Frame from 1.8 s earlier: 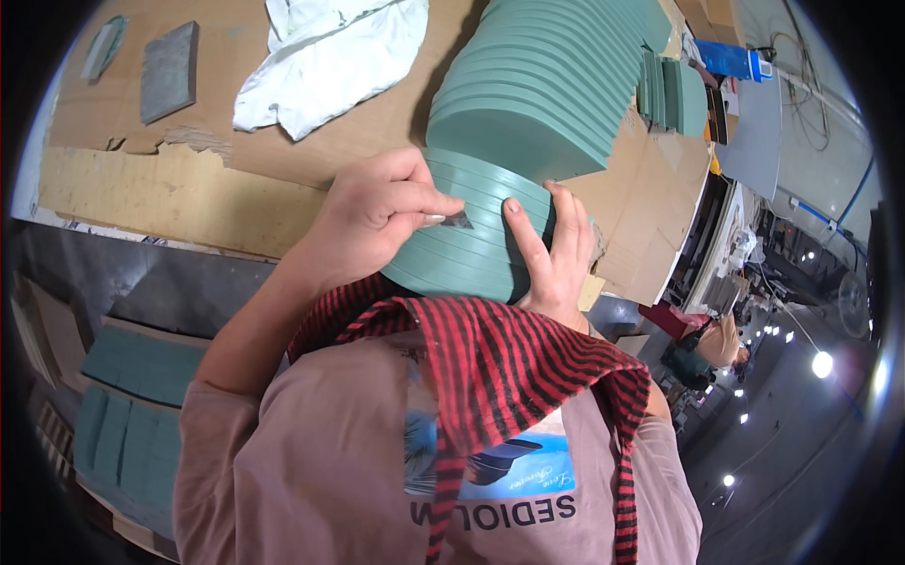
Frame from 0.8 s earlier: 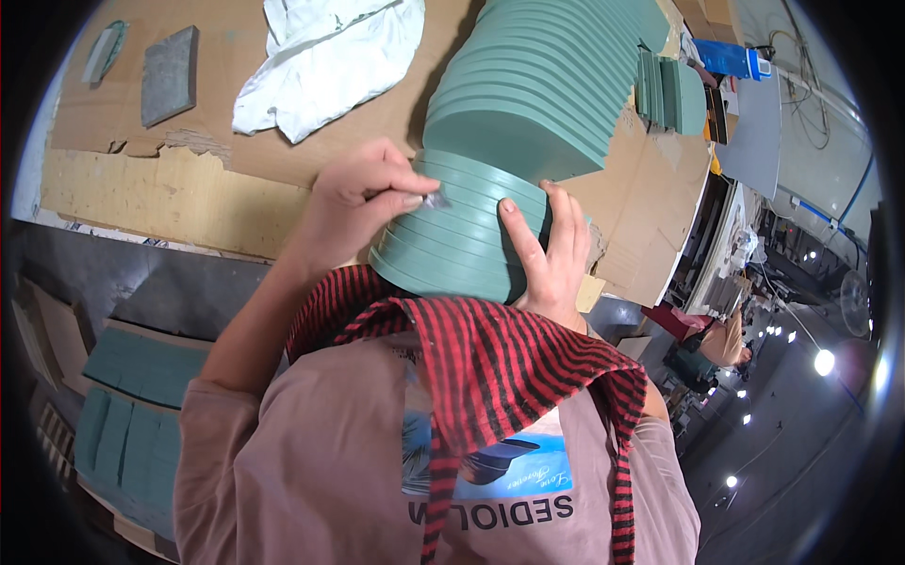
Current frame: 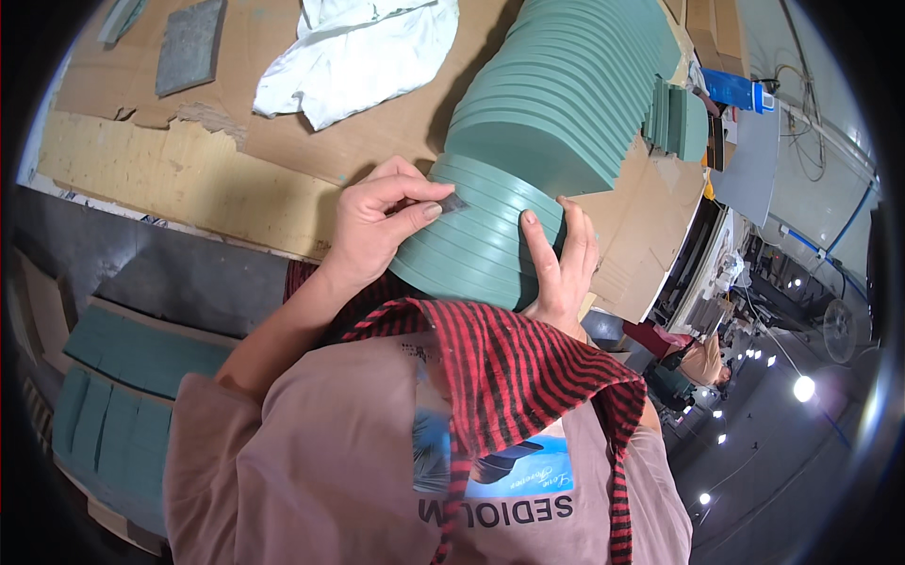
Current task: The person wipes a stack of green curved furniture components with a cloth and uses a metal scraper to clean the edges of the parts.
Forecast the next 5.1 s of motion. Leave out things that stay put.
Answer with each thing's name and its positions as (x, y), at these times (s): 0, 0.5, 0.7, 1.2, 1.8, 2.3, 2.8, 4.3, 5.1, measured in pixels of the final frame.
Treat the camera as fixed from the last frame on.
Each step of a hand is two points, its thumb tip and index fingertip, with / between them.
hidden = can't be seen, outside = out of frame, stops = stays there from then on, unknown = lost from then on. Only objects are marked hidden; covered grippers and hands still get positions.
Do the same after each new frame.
small metal scraper blade: (452, 203) (466, 221) (461, 207) (460, 185) (443, 164) (464, 171) (483, 200) (478, 229) (436, 186)
left hand: (432, 209)/(446, 185) (439, 217)/(457, 197) (446, 218)/(465, 198) (435, 190)/(451, 169) (431, 175)/(439, 154) (442, 174)/(455, 153) (457, 195)/(482, 179) (450, 221)/(480, 213) (423, 194)/(434, 176)

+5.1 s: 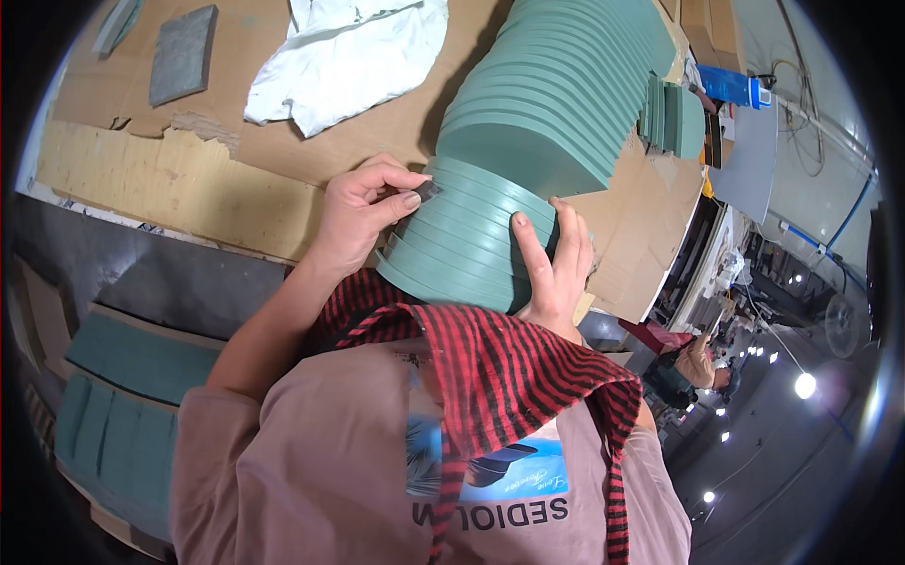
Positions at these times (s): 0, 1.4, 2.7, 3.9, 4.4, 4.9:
small metal scraper blade: (428, 189) (448, 215) (421, 217) (460, 233) (464, 222) (431, 174)
left hand: (415, 198)/(426, 180) (427, 218)/(438, 199) (407, 210)/(413, 202) (442, 215)/(450, 209) (447, 211)/(457, 203) (432, 181)/(431, 169)

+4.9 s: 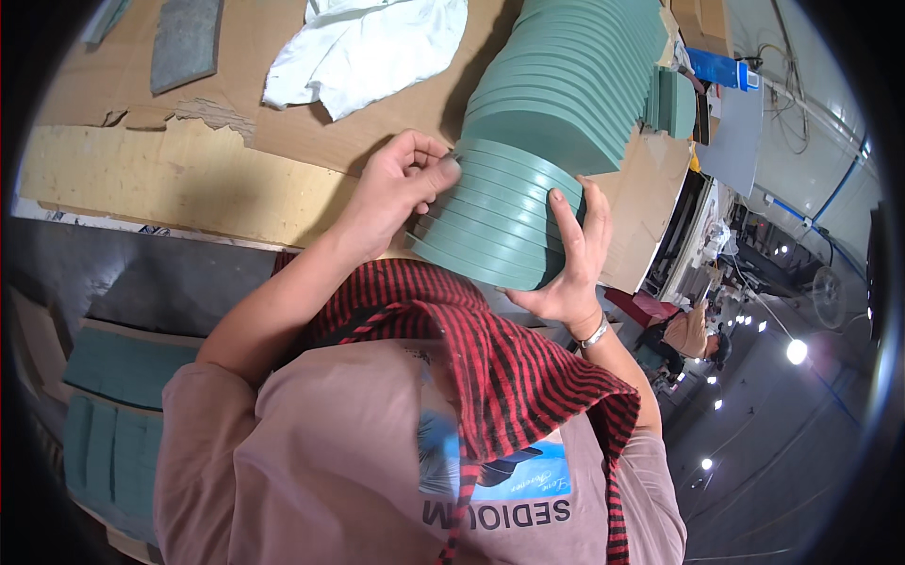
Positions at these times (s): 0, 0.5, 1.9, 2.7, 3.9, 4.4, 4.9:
small metal scraper blade: (451, 157) hidden (451, 71) (466, 91) (489, 98) (504, 94) (518, 99)
stack of green curved furniture parts: (498, 216) (497, 214) (509, 188) (512, 186) (515, 172) stops
left hand: (454, 164)/(449, 152) (449, 194)/(444, 171) (467, 76)/(466, 56) (463, 91)/(470, 83) (485, 104)/(487, 90) (493, 97)/(496, 83) (502, 100)/(513, 82)
right hand: (507, 270)/(554, 187) (506, 270)/(553, 186) (552, 125)/(621, 78) (535, 170)/(610, 118) stops

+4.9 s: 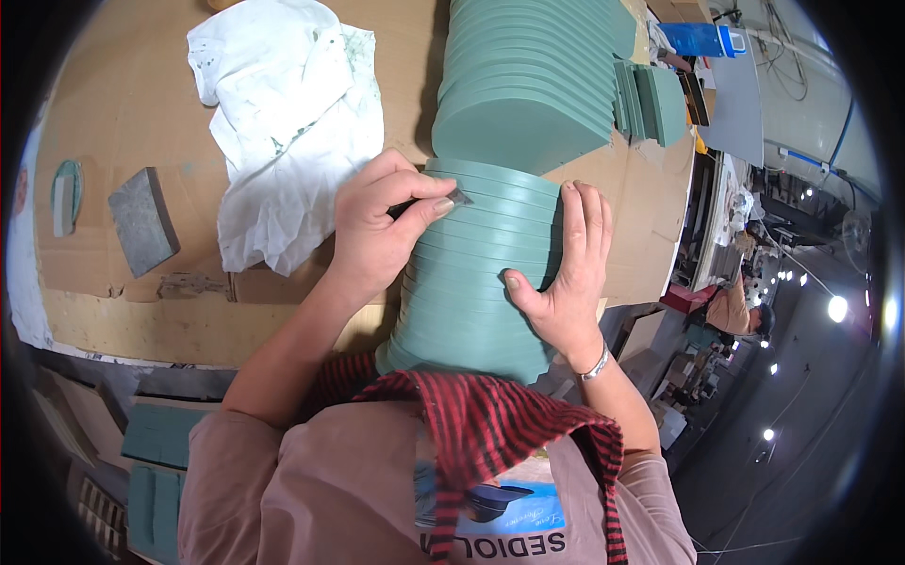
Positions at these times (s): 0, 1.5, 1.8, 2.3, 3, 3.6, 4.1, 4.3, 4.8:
small metal scraper blade: (458, 196) (475, 184) (477, 164) (487, 168) (469, 173) (435, 183) (437, 179) (438, 184) (438, 189)
left hand: (444, 200)/(448, 182) (452, 185)/(468, 170) (456, 160)/(468, 145) (466, 158)/(487, 151) (449, 169)/(465, 158) (428, 188)/(430, 173) (426, 187)/(429, 170) (425, 190)/(427, 174) (423, 188)/(426, 178)

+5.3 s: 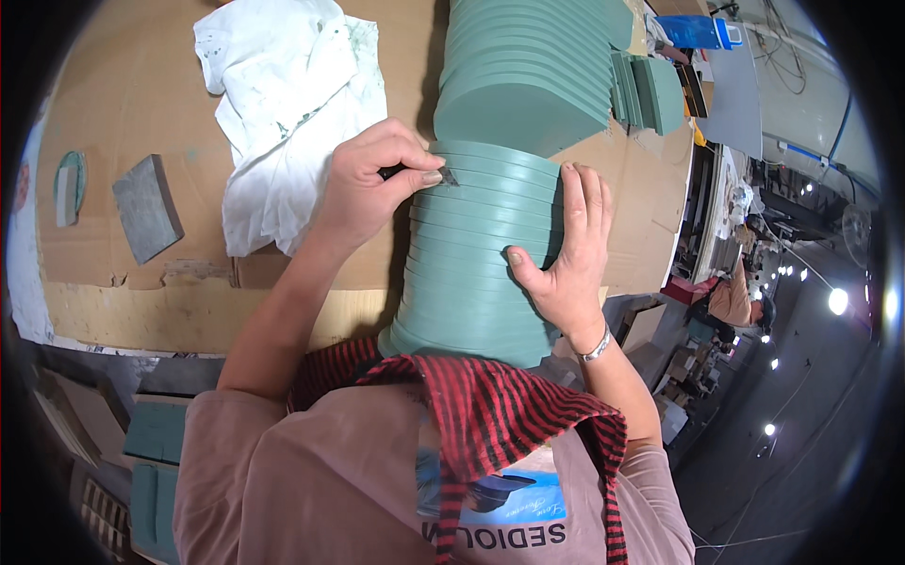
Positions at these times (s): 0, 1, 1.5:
left hand: (431, 170)/(436, 159) (455, 170)/(442, 133) (405, 164)/(402, 152)

